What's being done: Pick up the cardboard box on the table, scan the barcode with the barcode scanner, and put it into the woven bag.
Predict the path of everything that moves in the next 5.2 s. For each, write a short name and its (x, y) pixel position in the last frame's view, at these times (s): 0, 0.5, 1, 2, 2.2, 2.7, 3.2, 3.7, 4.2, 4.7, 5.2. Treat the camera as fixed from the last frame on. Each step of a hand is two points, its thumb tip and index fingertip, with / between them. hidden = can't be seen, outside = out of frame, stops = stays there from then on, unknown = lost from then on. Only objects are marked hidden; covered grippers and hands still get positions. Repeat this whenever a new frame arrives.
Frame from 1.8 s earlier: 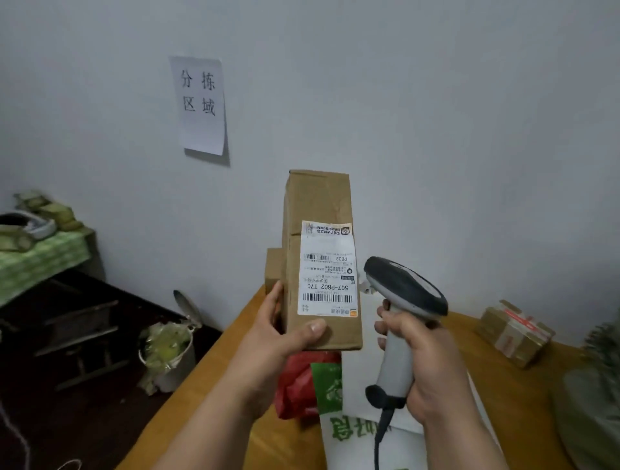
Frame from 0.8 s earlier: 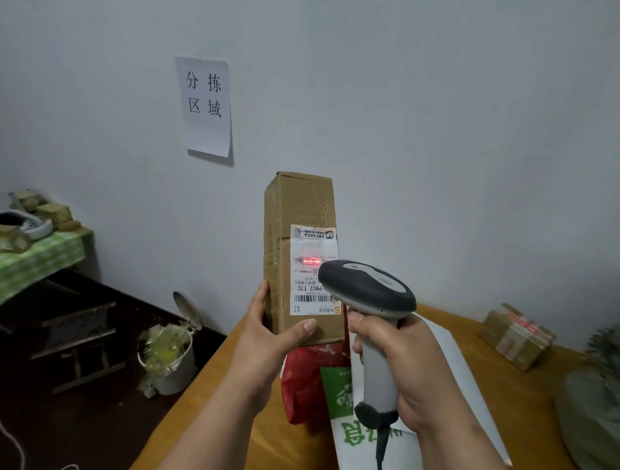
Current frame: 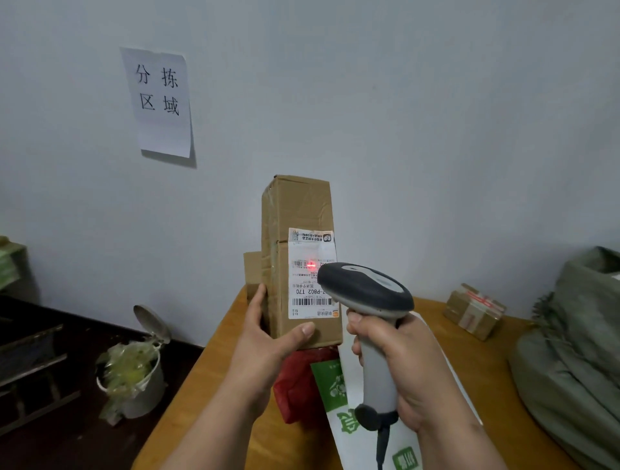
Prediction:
gray and black barcode scanner: (374, 336) (480, 371) outside outside outside outside outside outside outside (572, 361) (506, 310)
long narrow cardboard box: (301, 262) (359, 268) (527, 294) outside outside outside outside outside stops
left hand: (321, 335)/(269, 278) (408, 356)/(343, 285) outside/(565, 327) outside outside outside outside outside outside/(611, 350) (493, 349)/(482, 341) (466, 305)/(456, 300)
right hand: (344, 319)/(345, 309) (448, 342)/(443, 336) outside outside outside outside outside outside outside (551, 341)/(549, 350) (494, 300)/(497, 299)

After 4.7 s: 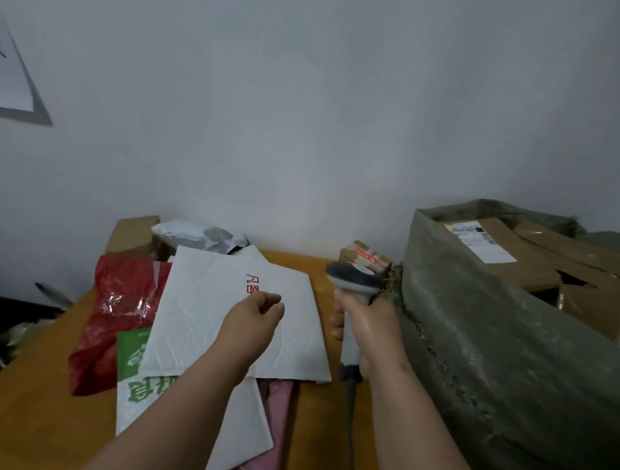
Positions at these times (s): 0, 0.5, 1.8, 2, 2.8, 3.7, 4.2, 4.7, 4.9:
gray and black barcode scanner: (353, 308) (355, 262) (355, 253) (352, 246) (270, 260) (145, 343) (157, 346) (166, 350) (166, 354)
small cardboard box with red tape: (366, 260) (366, 260) (318, 244) (308, 242) (199, 294) (29, 292) (60, 291) (82, 286) (99, 283)
left hand: (278, 301)/(279, 293) (317, 259)/(314, 255) (285, 229)/(294, 240) (278, 233)/(284, 242) (157, 312)/(155, 309) (1, 332)/(36, 302) (37, 330)/(64, 298) (59, 319)/(82, 293) (76, 318)/(98, 293)
right hand: (335, 289)/(336, 298) (345, 252)/(348, 251) (343, 241)/(357, 241) (340, 233)/(352, 229) (240, 247)/(259, 247) (114, 338)/(117, 332) (125, 340)/(132, 334) (134, 342)/(145, 330) (130, 343)/(147, 329)

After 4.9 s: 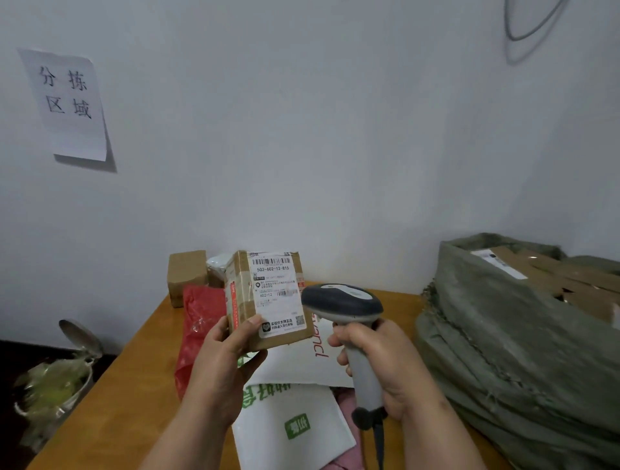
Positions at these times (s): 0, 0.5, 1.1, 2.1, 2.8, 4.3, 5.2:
gray and black barcode scanner: (355, 341) (487, 337) outside outside outside (466, 355) (266, 276)
small cardboard box with red tape: (268, 298) (418, 285) outside outside outside outside hidden
left hand: (261, 324)/(253, 308) (388, 304)/(376, 290) outside/(600, 238) outside outside (358, 368)/(361, 359) (192, 303)/(194, 298)
right hand: (331, 334)/(330, 327) (461, 319)/(461, 316) outside outside outside (447, 338)/(440, 341) (252, 262)/(254, 270)

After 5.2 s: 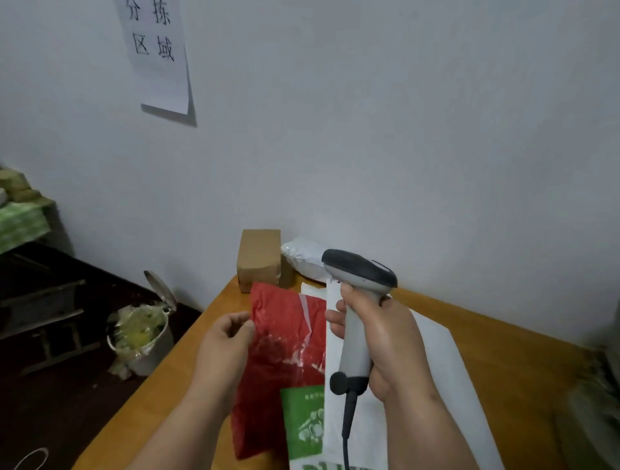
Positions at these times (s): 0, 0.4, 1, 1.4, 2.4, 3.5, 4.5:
gray and black barcode scanner: (357, 310) (293, 262) (294, 278) (296, 283) (305, 277) (540, 410) outside
plain brown cardboard box: (260, 258) (260, 258) (257, 248) (249, 245) (210, 226) outside (244, 364)
left hand: (251, 319)/(254, 313) (239, 265)/(229, 253) (280, 258)/(260, 243) (272, 255)/(245, 248) (163, 235)/(203, 229) (345, 425)/(375, 402) (257, 422)/(236, 306)
right hand: (340, 286)/(339, 296) (281, 243)/(286, 249) (286, 264)/(287, 270) (287, 269)/(288, 275) (296, 255)/(295, 260) (471, 377)/(509, 369) outside

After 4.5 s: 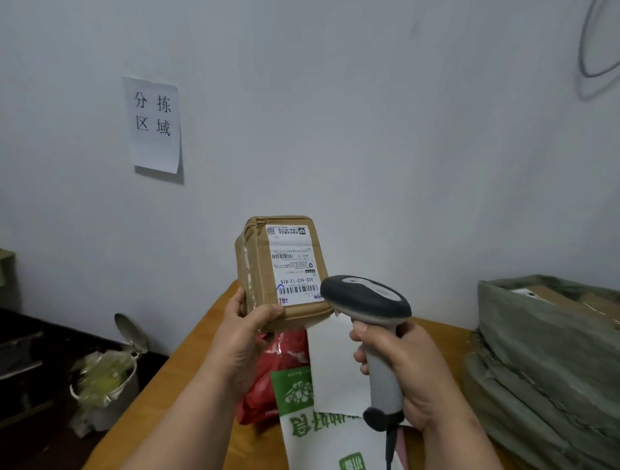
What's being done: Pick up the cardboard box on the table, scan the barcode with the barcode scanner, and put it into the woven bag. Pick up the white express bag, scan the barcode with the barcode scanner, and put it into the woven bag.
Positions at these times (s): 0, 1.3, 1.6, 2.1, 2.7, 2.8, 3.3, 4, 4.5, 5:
gray and black barcode scanner: (376, 339) (490, 377) (531, 370) outside outside outside outside (500, 408) (379, 373) (381, 409)
plain brown cardboard box: (284, 272) (344, 294) (379, 290) (495, 284) outside outside outside stops
white and green express bag: (327, 431) (327, 431) (327, 431) (327, 431) (327, 431) (327, 431) (327, 431) (327, 431) (327, 431) (316, 438)
left hand: (284, 312)/(256, 281) (382, 336)/(337, 306) (416, 329)/(382, 299) (564, 325)/(493, 284) outside outside outside (372, 404)/(376, 404) (307, 431)/(284, 430) (314, 423)/(317, 412)
right hand: (347, 326)/(352, 320) (461, 363)/(459, 355) (505, 348)/(502, 348) outside outside outside outside (474, 384)/(475, 381) (361, 356)/(362, 358) (360, 391)/(364, 394)

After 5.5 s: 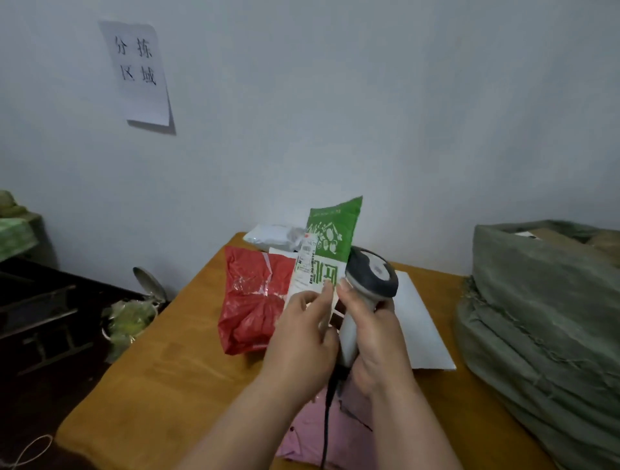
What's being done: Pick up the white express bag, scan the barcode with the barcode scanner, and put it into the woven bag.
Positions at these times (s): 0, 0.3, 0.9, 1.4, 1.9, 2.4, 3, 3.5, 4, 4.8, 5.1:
gray and black barcode scanner: (361, 300) (421, 298) (467, 294) (394, 298) (379, 307) (402, 310) (529, 313) outside outside outside (542, 298)
white and green express bag: (320, 276) (358, 280) (335, 292) (311, 269) (304, 272) (315, 275) (412, 237) (595, 164) outside outside outside
left hand: (330, 325)/(338, 282) (370, 312)/(370, 290) (283, 293)/(278, 287) (267, 279)/(264, 272) (258, 283)/(256, 277) (274, 286)/(269, 278) (382, 249)/(388, 242) (563, 183)/(567, 186) outside (597, 229)/(592, 218) (428, 273)/(429, 266)
right hand: (334, 282)/(343, 271) (379, 302)/(386, 282) (442, 278)/(451, 282) (357, 288)/(361, 294) (352, 301)/(349, 304) (377, 302)/(372, 306) (504, 293)/(512, 288) outside outside outside (517, 272)/(520, 276)

